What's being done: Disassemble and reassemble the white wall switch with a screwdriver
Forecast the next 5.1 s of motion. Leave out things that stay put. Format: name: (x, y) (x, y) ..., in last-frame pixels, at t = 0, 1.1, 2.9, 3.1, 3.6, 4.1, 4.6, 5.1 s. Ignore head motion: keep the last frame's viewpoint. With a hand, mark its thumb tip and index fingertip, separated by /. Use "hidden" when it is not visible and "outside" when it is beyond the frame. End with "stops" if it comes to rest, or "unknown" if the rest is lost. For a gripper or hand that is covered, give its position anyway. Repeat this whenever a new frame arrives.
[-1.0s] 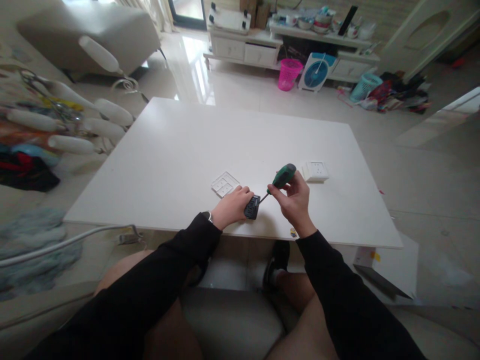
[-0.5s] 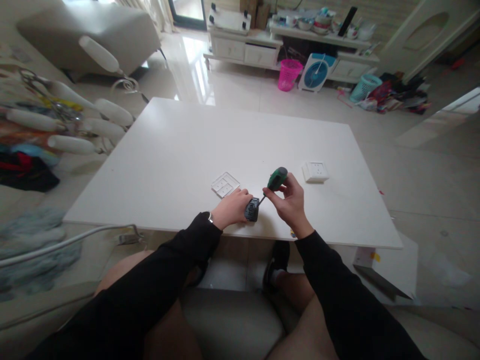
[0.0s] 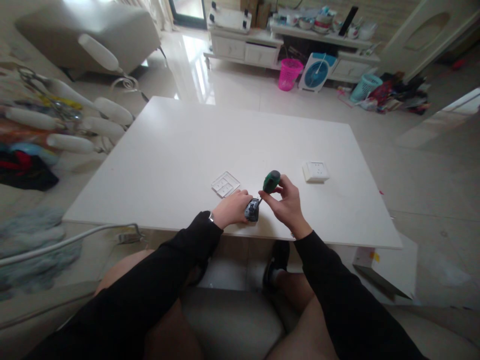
green-handled screwdriver: (269, 185) (265, 192) (259, 192) (259, 192) (261, 191) (261, 193) stops
left hand: (253, 220)/(251, 207) (253, 210)/(263, 195) (264, 174)/(271, 180) (263, 171)/(268, 182) (266, 172)/(275, 184) (268, 175)/(271, 188) (270, 178)/(269, 189) (272, 181)/(269, 187)
right hand: (259, 193)/(267, 185) (249, 198)/(267, 194) (251, 222)/(252, 205) unknown

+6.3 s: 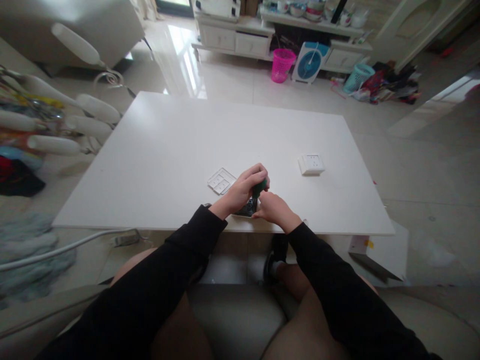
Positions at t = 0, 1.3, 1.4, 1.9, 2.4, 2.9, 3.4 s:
left hand: (266, 171)/(266, 182) (270, 173)/(273, 189) (268, 169)/(275, 185) (273, 176)/(275, 185) (271, 175)/(267, 184) stops

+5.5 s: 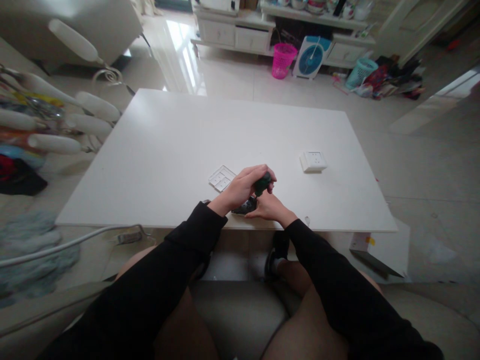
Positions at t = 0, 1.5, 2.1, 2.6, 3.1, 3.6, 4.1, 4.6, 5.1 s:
green-handled screwdriver: (260, 186) (263, 187) (263, 187) (262, 191) (258, 183) (233, 165) (234, 166) (235, 167) (220, 167)
left hand: (268, 166)/(273, 181) (271, 167)/(278, 184) (271, 167)/(271, 181) (275, 176)/(271, 183) (260, 157)/(266, 174) (213, 125)/(230, 148) (217, 126)/(232, 150) (220, 129)/(233, 151) (198, 131)/(207, 153)
right hand: (245, 217)/(243, 195) (245, 217)/(243, 196) (245, 218)/(243, 194) (244, 218)/(242, 192) (244, 219)/(240, 193) (268, 196)/(261, 186) (263, 196)/(259, 198) (267, 198)/(265, 199) (259, 181)/(264, 181)

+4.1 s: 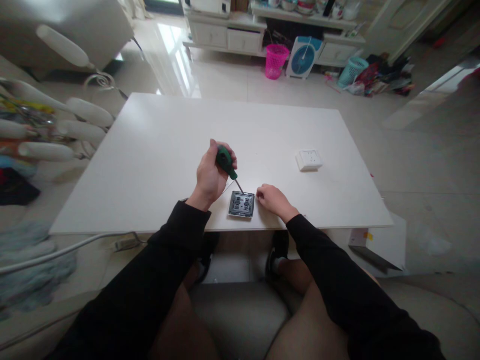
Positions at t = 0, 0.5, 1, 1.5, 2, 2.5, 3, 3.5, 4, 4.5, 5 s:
green-handled screwdriver: (229, 168) (230, 169) (216, 170) (209, 169) (210, 168) (210, 168) (210, 168) (204, 167) (201, 166) (204, 169) (211, 173)
small metal screw: (259, 195) (262, 196) (256, 188) (254, 183) (254, 182) (253, 181) (252, 183) hidden hidden hidden hidden
left hand: (210, 129)/(227, 152) (213, 131)/(228, 153) (191, 134)/(202, 156) (179, 141)/(189, 158) (178, 141)/(189, 158) (178, 141)/(190, 157) (178, 140)/(190, 157) (177, 129)/(191, 152) (174, 125)/(188, 150) (183, 127)/(194, 152) (199, 131)/(204, 157)
right hand: (260, 196)/(257, 198) (264, 199)/(263, 199) (255, 182)/(261, 182) (255, 183)/(264, 180) (253, 182)/(262, 180) (252, 181)/(261, 181) (255, 178)/(259, 180) (246, 199)/(249, 188) (236, 217)/(235, 193) stops

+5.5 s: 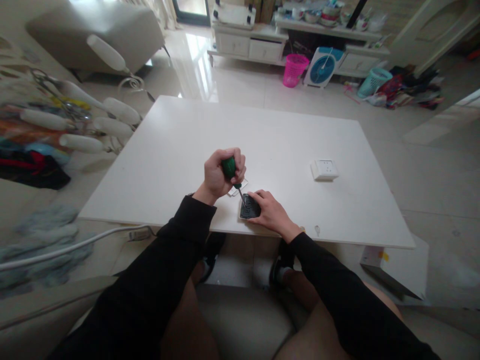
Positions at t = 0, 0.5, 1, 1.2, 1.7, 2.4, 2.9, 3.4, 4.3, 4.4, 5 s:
green-handled screwdriver: (233, 177) (233, 177) (236, 178) (236, 178) (237, 181) (249, 188) (248, 189) (249, 189) (252, 187) (253, 186) (251, 183)
left hand: (229, 137)/(230, 160) (229, 136)/(231, 160) (236, 140)/(234, 163) (241, 144)/(237, 164) (249, 158)/(244, 175) (262, 175)/(259, 184) (263, 176)/(254, 181) (264, 175)/(257, 180) (274, 171)/(260, 181) (277, 178)/(260, 183) (268, 163)/(260, 178)

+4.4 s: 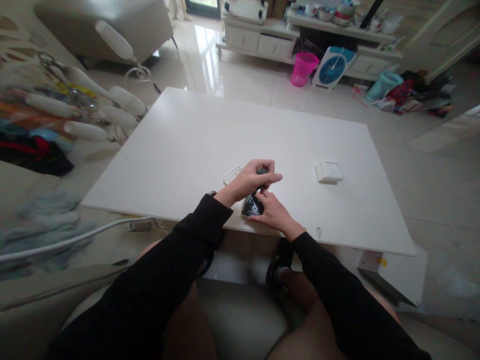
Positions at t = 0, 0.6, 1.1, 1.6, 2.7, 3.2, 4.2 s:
left hand: (285, 177)/(267, 181) (276, 161)/(266, 176) (273, 162)/(272, 175) (278, 176)/(265, 181) (279, 166)/(273, 176) (281, 172)/(268, 176) (280, 156)/(270, 178)

